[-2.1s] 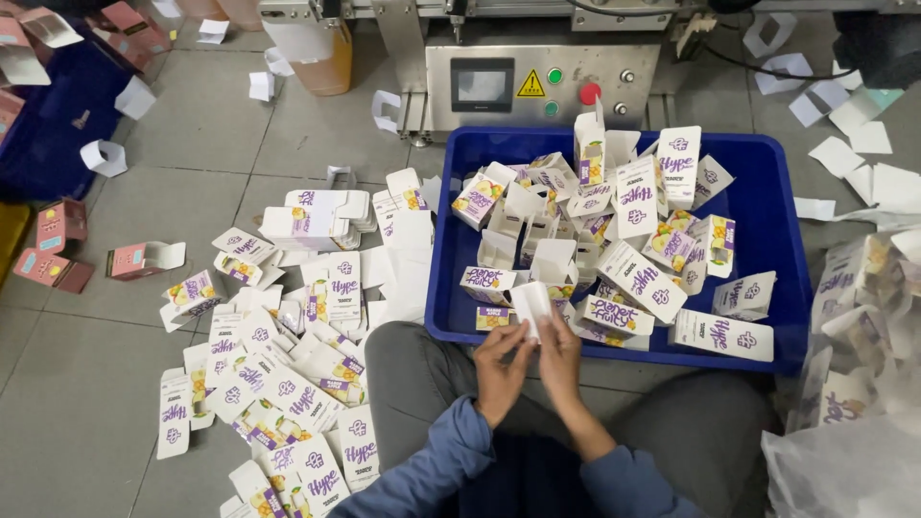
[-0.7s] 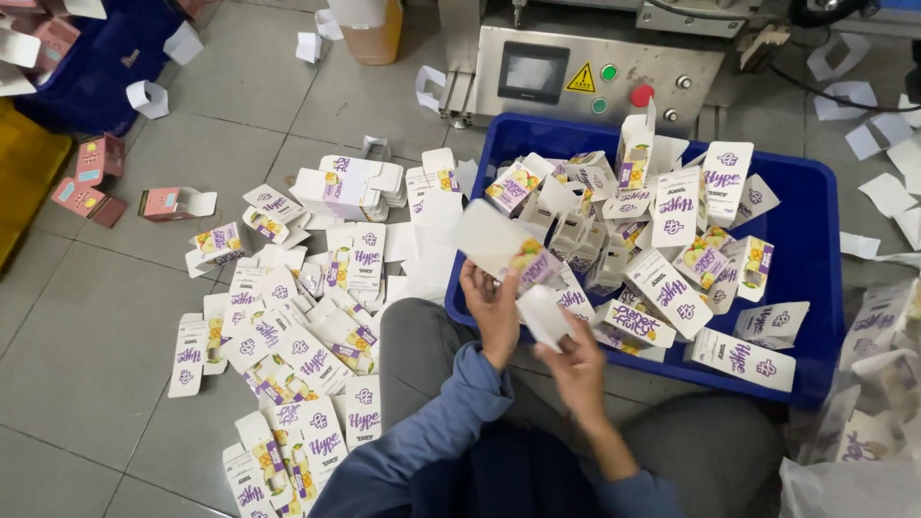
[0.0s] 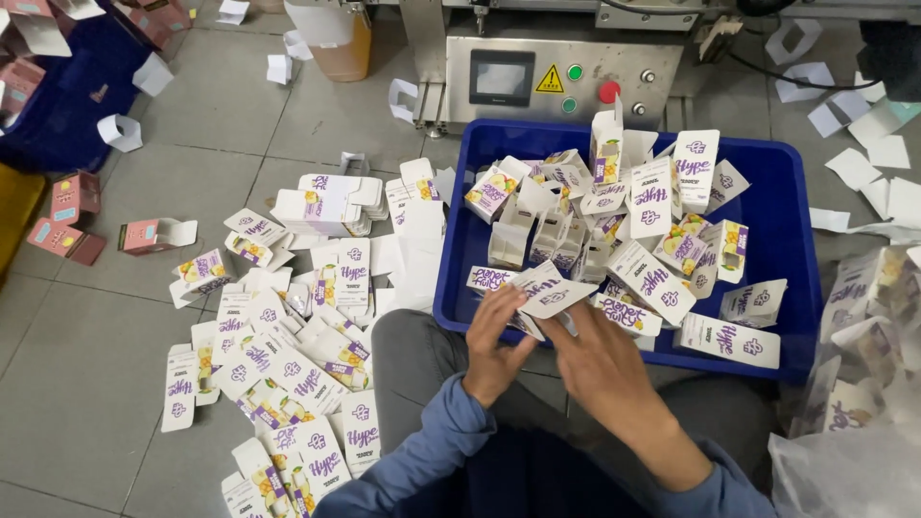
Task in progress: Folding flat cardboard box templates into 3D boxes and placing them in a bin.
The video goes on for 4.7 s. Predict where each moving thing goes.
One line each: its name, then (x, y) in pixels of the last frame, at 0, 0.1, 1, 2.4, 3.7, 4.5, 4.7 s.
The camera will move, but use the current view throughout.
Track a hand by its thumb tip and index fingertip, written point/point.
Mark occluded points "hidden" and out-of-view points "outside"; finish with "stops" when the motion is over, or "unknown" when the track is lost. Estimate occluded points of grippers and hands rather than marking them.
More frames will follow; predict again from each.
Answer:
white and purple Hype carton: (547, 294) (541, 295) (525, 291) (575, 309) (562, 290) stops
white and purple Hype carton: (344, 273) (344, 273) (344, 273) (344, 273) (343, 266) (421, 288) (469, 298)
left hand: (538, 338)/(527, 296) (531, 335)/(519, 293) (534, 318)/(499, 286) (513, 368)/(488, 319) (373, 292)/(313, 277) (448, 312)/(424, 297) (495, 326)/(452, 286)
right hand: (572, 350)/(534, 299) (559, 337)/(557, 305) (540, 295)/(529, 304) (593, 309)/(606, 293) (510, 306)/(518, 295) (494, 306)/(494, 287) (491, 314)/(495, 291)

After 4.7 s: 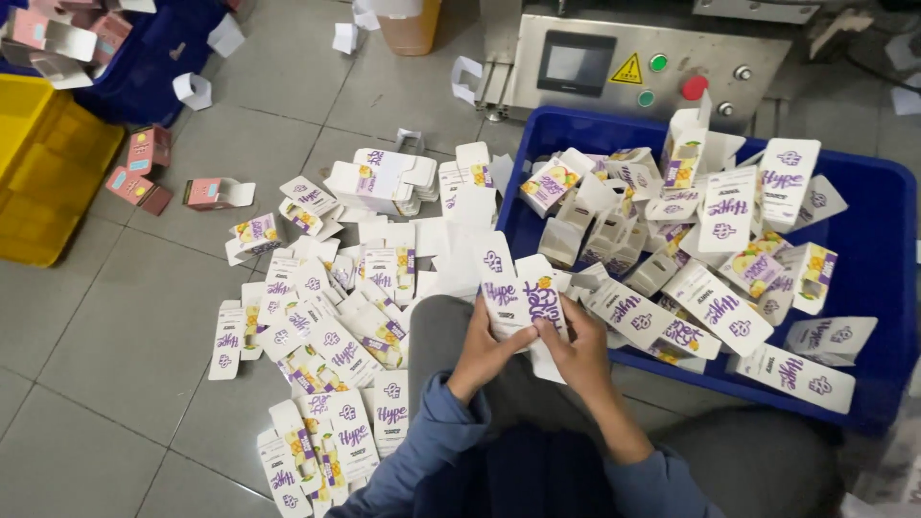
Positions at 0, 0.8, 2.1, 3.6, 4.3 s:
white and purple Hype carton: (521, 302) (542, 325) (553, 362) (570, 387) (584, 370)
left hand: (543, 334)/(502, 285) (552, 335)/(539, 298) (548, 354)/(522, 259) (559, 341)/(535, 287) (590, 398)/(547, 298)
right hand: (541, 321)/(547, 297) (534, 368)/(573, 299) (576, 367)/(568, 313) (592, 346)/(619, 316) (614, 332)/(609, 315)

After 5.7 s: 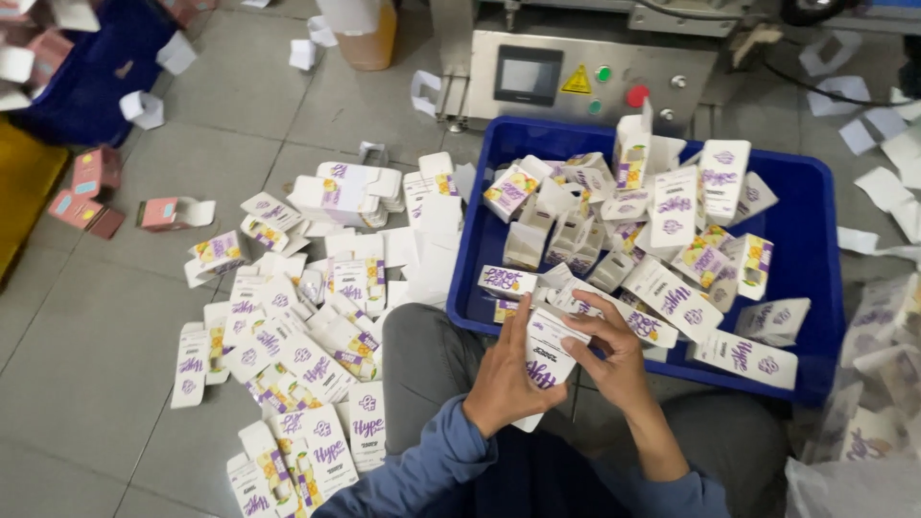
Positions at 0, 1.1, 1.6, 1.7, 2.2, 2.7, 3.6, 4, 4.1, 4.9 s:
white and purple Hype carton: (547, 357) (575, 351) (582, 347) (595, 346) (523, 328) (488, 283) (488, 283) (517, 296) (520, 299) (504, 286)
white card insert: hidden hidden (371, 224) (376, 230) (471, 281) (531, 295) (517, 309) (647, 294) (643, 298) (592, 302)
left hand: (560, 386)/(524, 294) (404, 246)/(392, 243) (355, 239)/(344, 229) (359, 249)/(351, 245) (448, 296)/(448, 284) (515, 314)/(511, 304) (516, 304)/(517, 301) (526, 333)/(526, 287) (530, 333)/(530, 288) (468, 253)/(507, 257)
right hand: (564, 345)/(561, 323) (605, 325)/(600, 304) (616, 325)/(613, 304) (631, 328)/(626, 302) (563, 307)/(565, 299) (554, 304)/(557, 298) (511, 338)/(527, 300) (633, 316)/(660, 290) (633, 320)/(659, 294) (594, 328)/(614, 296)

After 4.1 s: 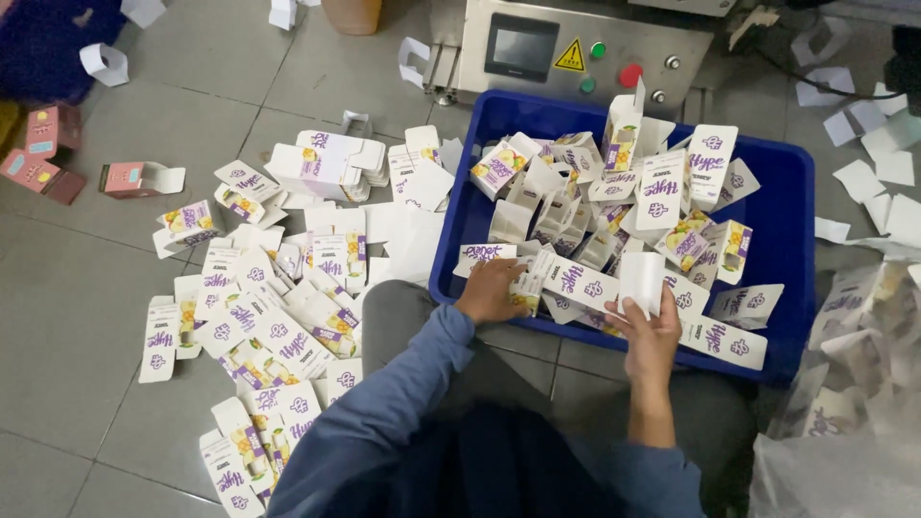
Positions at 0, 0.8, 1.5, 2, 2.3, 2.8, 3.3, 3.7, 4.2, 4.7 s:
white and purple Hype carton: (515, 276) (500, 263) (489, 282) (491, 280) (501, 283) (510, 281) (521, 367) (559, 232) (517, 257) (495, 258)
white card insert: (640, 281) (591, 281) (514, 300) (514, 306) (527, 296) hidden hidden hidden hidden hidden
left hand: (524, 311)/(525, 266) (465, 228)/(504, 234) (443, 249)/(490, 252) (443, 241)/(499, 253) (463, 245)/(504, 269) (482, 251)/(513, 280) (500, 319)/(549, 357) (518, 356)/(536, 386) (407, 242)/(413, 240) (425, 197)/(407, 177)
right hand: (628, 302)/(656, 277) (591, 307)/(613, 277) (541, 311)/(515, 289) (535, 338)/(520, 321) (514, 319)/(520, 319) (534, 308)/(535, 321) (543, 393)/(529, 326) (557, 265)/(594, 210) (536, 280)/(539, 264) (531, 289)/(535, 281)

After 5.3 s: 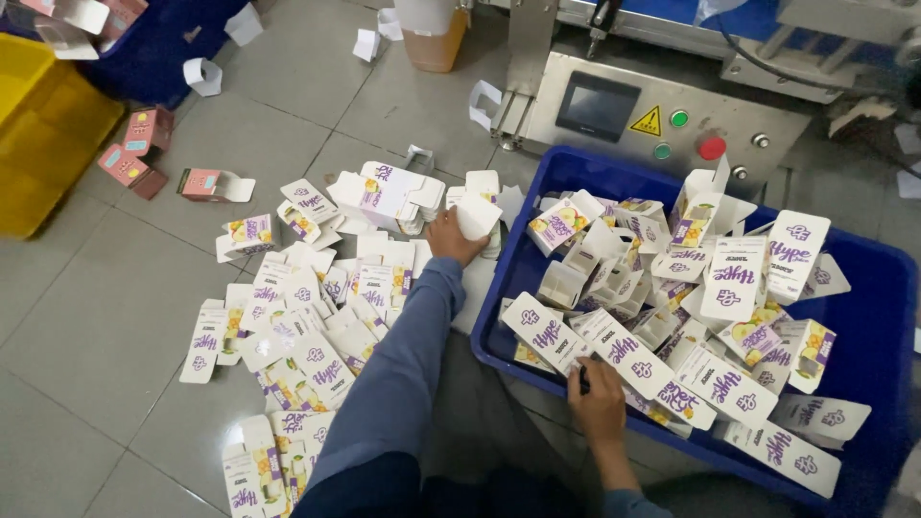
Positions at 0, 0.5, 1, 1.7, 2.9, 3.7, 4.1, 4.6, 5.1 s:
white and purple Hype carton: (547, 332) (568, 372) stops
white card insert: (476, 216) (497, 353) (495, 382) (559, 350) (610, 383) (658, 507) outside outside outside
white and purple Hype carton: (381, 285) (381, 285) (381, 285) (381, 285) (353, 234) (521, 395) (567, 417) (579, 484) (573, 509)
left hand: (487, 238)/(453, 206) (461, 330)/(516, 325) (462, 340)/(516, 339) (429, 292)/(434, 292) (374, 256)/(359, 247) (522, 414)/(520, 351) (578, 470)/(537, 376) (574, 474)/(582, 443) (567, 468)/(571, 468)
right hand: (576, 369)/(580, 359) (529, 338)/(545, 296) (496, 392)/(511, 345) (575, 357)/(586, 333) (620, 389)/(630, 365) (681, 509)/(640, 439) (583, 476)/(605, 419) (598, 455)/(598, 457) (603, 471)/(602, 478)

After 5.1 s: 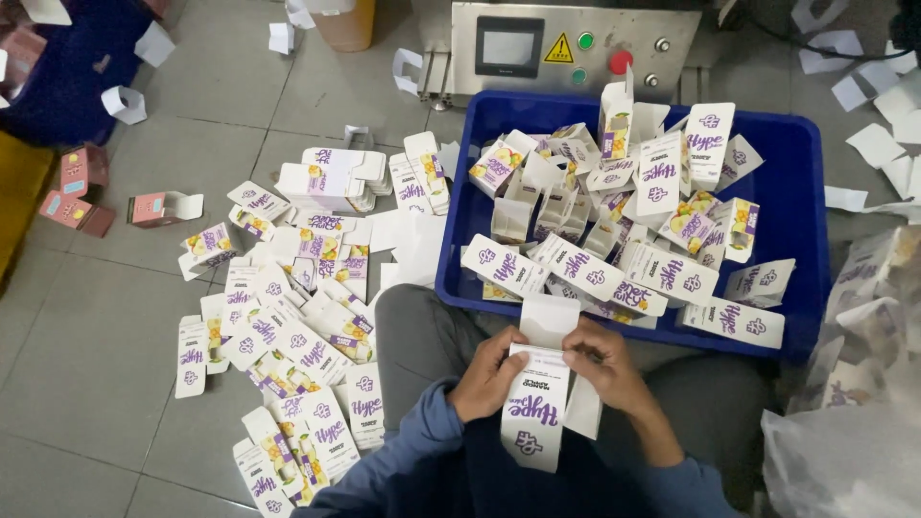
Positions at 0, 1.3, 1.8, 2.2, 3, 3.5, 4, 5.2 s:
white card insert: (583, 407) (607, 402) (613, 419) (606, 419) (594, 364) (555, 316) (538, 299) hidden
white and purple Hype carton: (538, 386) (537, 382) (535, 370) (539, 369) (538, 353) (543, 310) (527, 298) (525, 299)
left hand: (525, 352)/(532, 354) (575, 397)/(534, 294) (572, 366)/(532, 288) (567, 351)/(541, 308) (522, 297)/(523, 294) (517, 290)/(539, 303) (505, 289)/(527, 299) (503, 282)/(524, 291)
right hand: (562, 352)/(563, 359) (575, 344)/(568, 327) (576, 355)/(556, 327) (564, 353)/(549, 326) (611, 292)/(597, 279) (560, 319)/(586, 326) (527, 316)/(549, 309) (539, 307)/(542, 331)

